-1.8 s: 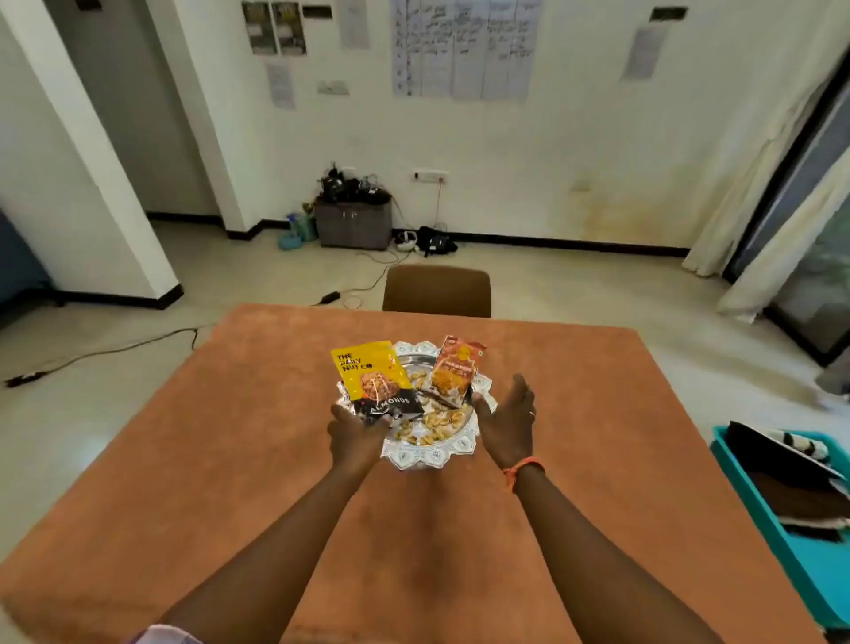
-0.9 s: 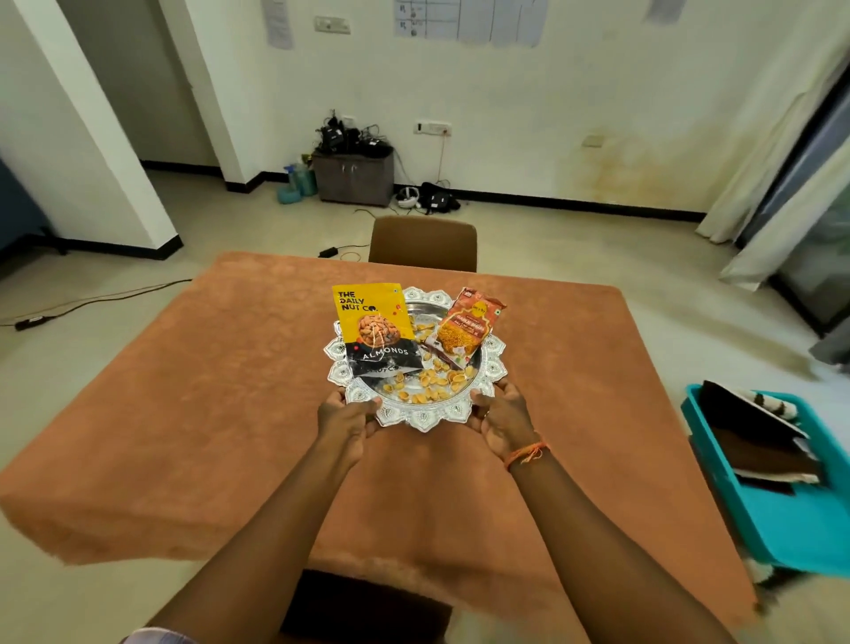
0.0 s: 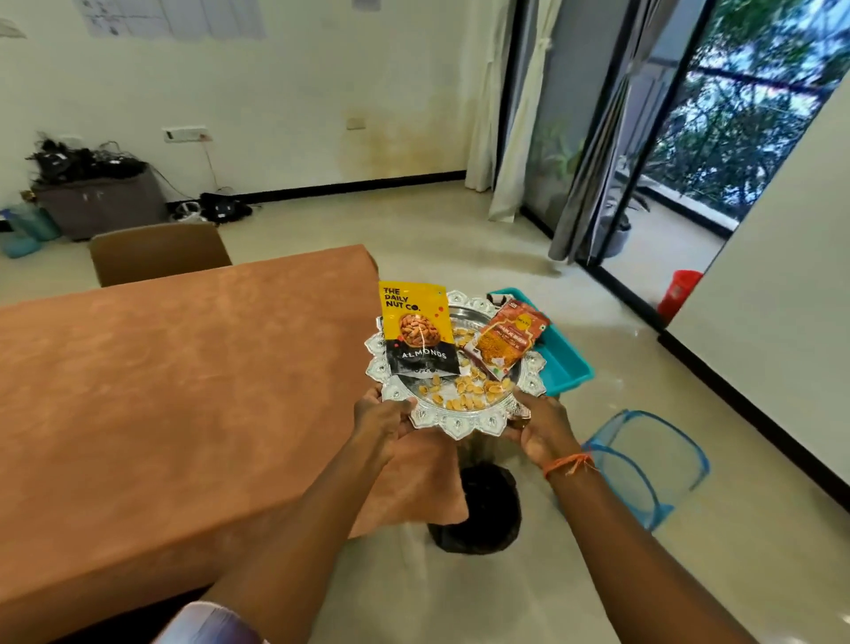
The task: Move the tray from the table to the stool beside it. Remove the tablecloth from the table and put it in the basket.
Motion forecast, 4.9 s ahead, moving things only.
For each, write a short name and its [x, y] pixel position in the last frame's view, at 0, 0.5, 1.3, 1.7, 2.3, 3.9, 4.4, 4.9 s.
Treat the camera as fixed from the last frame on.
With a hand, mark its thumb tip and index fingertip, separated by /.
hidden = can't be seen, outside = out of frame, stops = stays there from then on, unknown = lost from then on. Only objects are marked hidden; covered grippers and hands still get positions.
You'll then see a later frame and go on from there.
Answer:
silver tray with snack packets: [456, 364] [551, 342] [532, 351] stops
left hand: [417, 407]/[404, 389] [523, 370]/[510, 358] [524, 376]/[511, 371] [527, 379]/[510, 380] [481, 357]/[468, 352] [340, 430]/[339, 424] unknown
right hand: [506, 393]/[513, 382] [588, 372]/[596, 375] [565, 366]/[571, 371] [563, 369]/[570, 373] [549, 346]/[558, 336] [405, 442]/[415, 402] unknown

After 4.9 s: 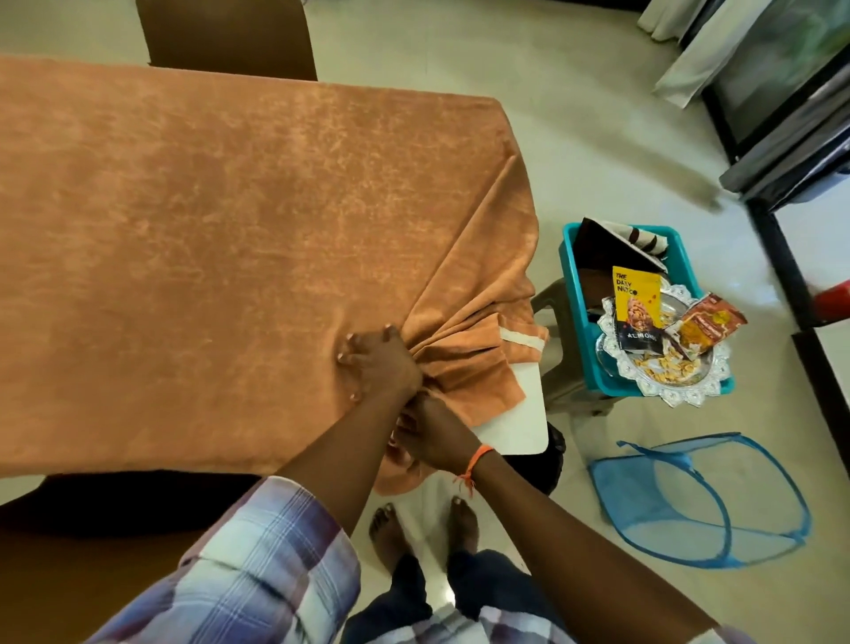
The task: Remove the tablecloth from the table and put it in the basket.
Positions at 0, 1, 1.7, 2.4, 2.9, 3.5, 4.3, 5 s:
orange-brown tablecloth: [259, 272] [265, 252] [290, 253] [267, 242] [209, 240] [69, 264] outside outside
left hand: [400, 344]/[371, 332] [362, 286]/[384, 299] [385, 305]/[364, 302] [390, 286]/[373, 289] [371, 282]/[373, 291] [237, 308]/[232, 313] [120, 371]/[69, 344] outside
right hand: [393, 424]/[391, 416] [391, 329]/[385, 324] [470, 255]/[472, 257] [418, 275]/[412, 281] [379, 353]/[383, 303] [257, 291]/[285, 271] [146, 417]/[173, 339] outside

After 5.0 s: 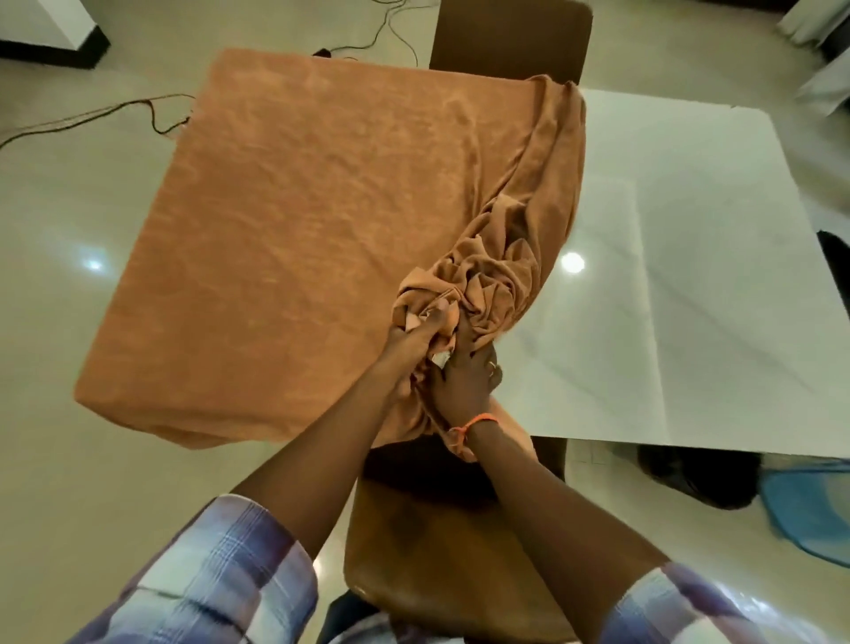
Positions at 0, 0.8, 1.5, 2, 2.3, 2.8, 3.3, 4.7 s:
orange-brown tablecloth: [345, 252] [352, 253] [316, 238] [301, 240] [296, 237] [291, 231] [301, 230] [311, 223]
left hand: [447, 301]/[444, 317] [421, 323]/[408, 335] [163, 352]/[102, 347] [252, 311]/[257, 316] [261, 303]/[275, 299] [348, 381]/[299, 291] [342, 355]/[319, 309] [332, 341]/[316, 291]
right hand: [425, 360]/[464, 313] [495, 313]/[491, 313] [336, 354]/[378, 293] [337, 332]/[364, 338] [264, 339]/[312, 294] unknown

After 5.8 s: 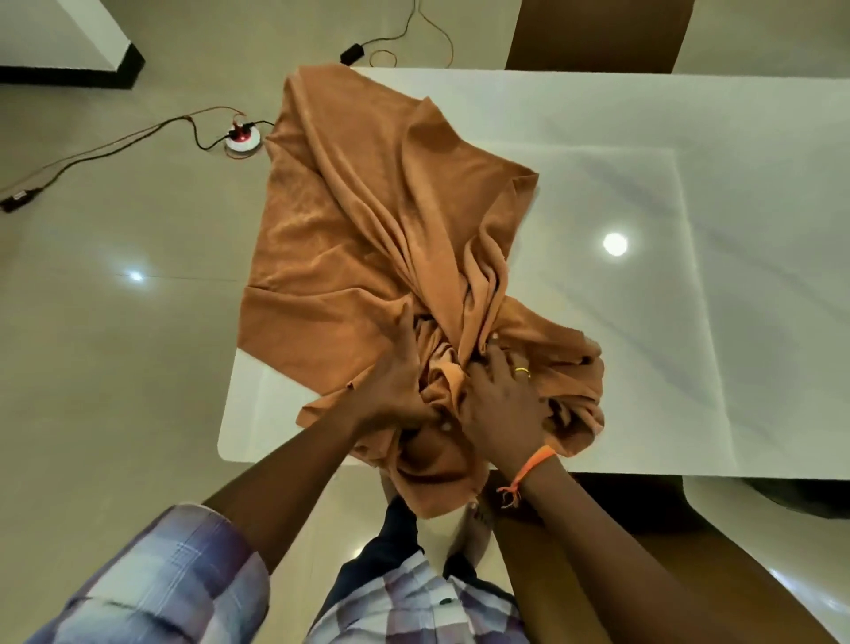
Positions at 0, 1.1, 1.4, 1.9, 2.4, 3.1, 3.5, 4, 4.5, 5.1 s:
orange-brown tablecloth: [405, 292] [416, 286] [441, 308] [451, 324] [438, 330] [453, 336] [434, 332] [421, 332] [443, 325] [467, 329]
left hand: [459, 415]/[409, 301] [445, 387]/[451, 311] [460, 385]/[446, 315] [472, 378]/[445, 307] [425, 380]/[366, 326] [442, 383]/[444, 320] [440, 379]/[438, 331] [309, 284]/[242, 264] [441, 274]/[440, 250] [482, 367]/[468, 310]
right hand: [461, 392]/[473, 375] [444, 226]/[448, 226] [532, 292]/[539, 267] [466, 389]/[475, 388] [451, 359]/[456, 318] [556, 414]/[553, 340] [453, 348]/[455, 274] [445, 357]/[450, 308] [445, 352]/[459, 295] [552, 251]/[551, 251]

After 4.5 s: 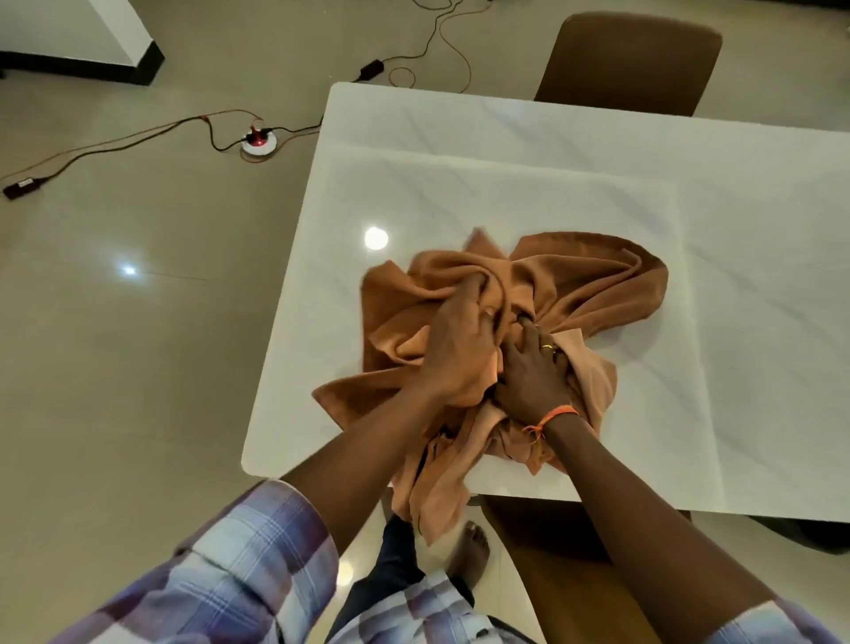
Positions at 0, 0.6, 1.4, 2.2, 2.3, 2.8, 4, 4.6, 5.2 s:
orange-brown tablecloth: [485, 352] [505, 356] [491, 368] [486, 382] [490, 378] [513, 361] [521, 376] [552, 400] [548, 402]
left hand: [490, 303]/[489, 279] [519, 396]/[507, 338] [525, 387]/[493, 331] [441, 492]/[380, 388] [439, 447]/[386, 398] [543, 336]/[461, 344] [512, 360]/[446, 336] [539, 368]/[489, 367] [602, 402]/[479, 340]
right hand: [482, 378]/[498, 322] [601, 288]/[597, 287] [530, 409]/[555, 413] [468, 459]/[509, 379] [471, 450]/[509, 379] [458, 447]/[472, 387] [592, 384]/[586, 341] [527, 475]/[565, 384] [640, 397]/[660, 392]

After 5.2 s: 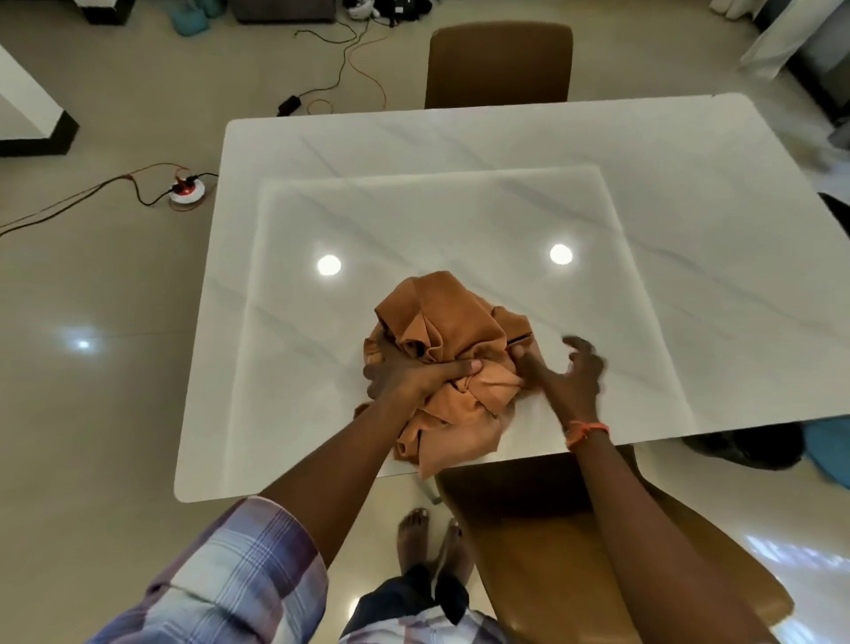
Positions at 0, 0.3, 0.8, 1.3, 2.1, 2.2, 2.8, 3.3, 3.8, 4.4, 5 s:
orange-brown tablecloth: [445, 369] [451, 367] [783, 436] outside outside outside outside outside outside outside outside
left hand: [482, 357]/[381, 327] [477, 361]/[388, 330] outside/[722, 360] outside outside outside outside outside outside outside outside
right hand: [517, 347]/[548, 342] [493, 353]/[486, 343] outside/[841, 429] outside outside outside outside outside outside outside outside

